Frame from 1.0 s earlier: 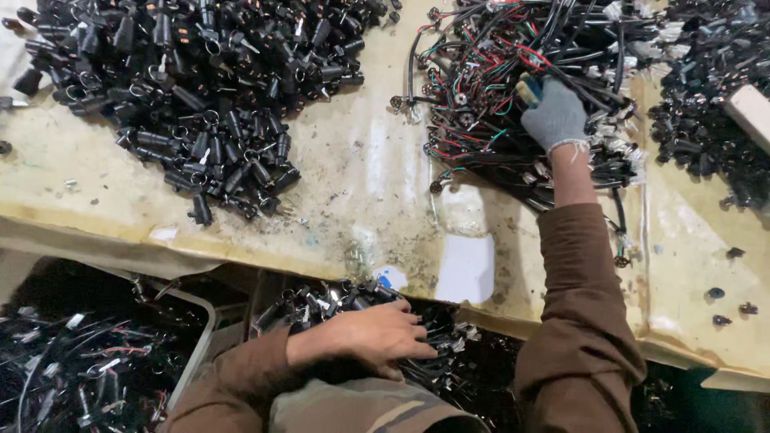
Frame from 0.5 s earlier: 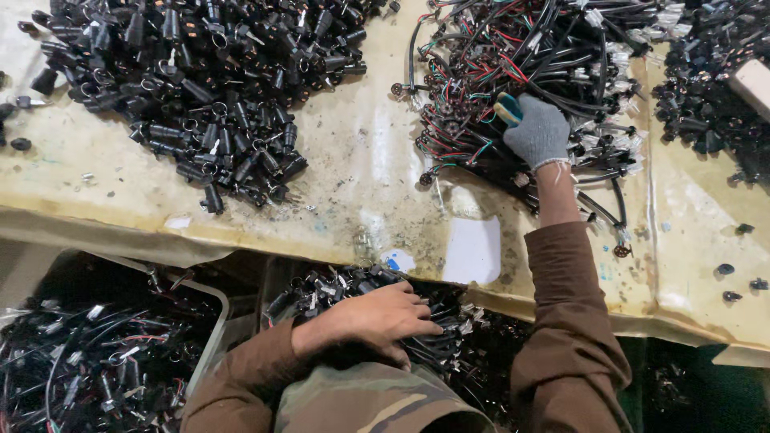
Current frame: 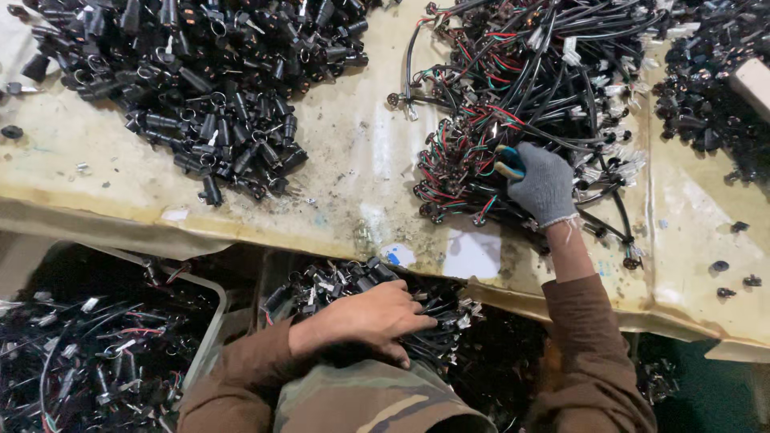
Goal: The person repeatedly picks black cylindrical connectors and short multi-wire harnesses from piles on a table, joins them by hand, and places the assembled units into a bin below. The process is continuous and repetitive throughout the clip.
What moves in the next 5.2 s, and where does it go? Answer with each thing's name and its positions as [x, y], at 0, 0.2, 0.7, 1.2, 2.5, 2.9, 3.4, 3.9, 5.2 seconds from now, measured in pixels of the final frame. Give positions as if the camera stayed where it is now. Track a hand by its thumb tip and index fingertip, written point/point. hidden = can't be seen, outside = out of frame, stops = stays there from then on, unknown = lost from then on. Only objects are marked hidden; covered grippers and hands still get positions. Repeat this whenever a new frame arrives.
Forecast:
blue and yellow pliers: [510, 165] [516, 165] [541, 181] [460, 244] [417, 235] [490, 312] [430, 319] [524, 315] [545, 169]
black cylindrical connector: hidden hidden hidden hidden [340, 255] [348, 290] [348, 329] hidden [258, 261]
short black wire harness: hidden [509, 233] [509, 233] [518, 249] hidden [449, 230] [380, 249] [383, 257] [330, 232]
left hand: [399, 370]/[432, 323] [388, 373]/[398, 335] [367, 369]/[389, 337] [332, 227]/[331, 207] [369, 233]/[382, 236] [411, 299]/[414, 279] [396, 349]/[391, 320] [425, 336]/[416, 312] [337, 183]/[325, 164]
right hand: [500, 167]/[519, 160] [505, 167]/[523, 153] [524, 162]/[531, 160] [453, 248]/[464, 230] [419, 243]/[421, 230] [424, 294]/[444, 281] [410, 336]/[405, 316] [516, 339]/[496, 320] [535, 149]/[526, 151]

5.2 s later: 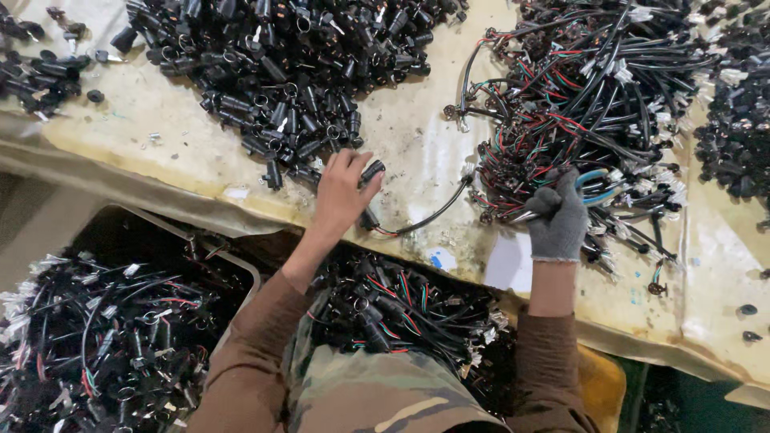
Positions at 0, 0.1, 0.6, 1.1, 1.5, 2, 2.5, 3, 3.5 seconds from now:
blue and yellow pliers: [590, 188] [604, 187] [436, 233] [434, 229] [595, 279] [473, 287] [553, 324] [499, 337] [558, 287]
short black wire harness: [431, 216] [431, 216] [431, 216] [431, 216] [431, 216] [431, 216] [431, 216] [447, 205] [530, 292]
black cylindrical connector: [372, 172] [374, 167] [383, 210] [375, 202] [412, 258] [428, 285] [441, 341] hidden hidden
short black wire harness: hidden [531, 210] [501, 231] [506, 239] [524, 204] [456, 229] [461, 270] [428, 218] [463, 265]
left hand: [382, 178]/[373, 159] [384, 172]/[371, 159] [380, 198]/[390, 198] [389, 209]/[390, 195] [434, 275]/[441, 253] [439, 298]/[433, 278] [460, 357]/[458, 331] [413, 255]/[404, 233] [441, 306]/[450, 291]
right hand: [582, 167]/[573, 168] [603, 161]/[592, 161] [436, 243]/[440, 224] [434, 242]/[442, 227] [538, 285]/[537, 275] [437, 280]/[452, 269] [549, 334]/[514, 342] [477, 325]/[489, 328] [531, 282]/[562, 275]

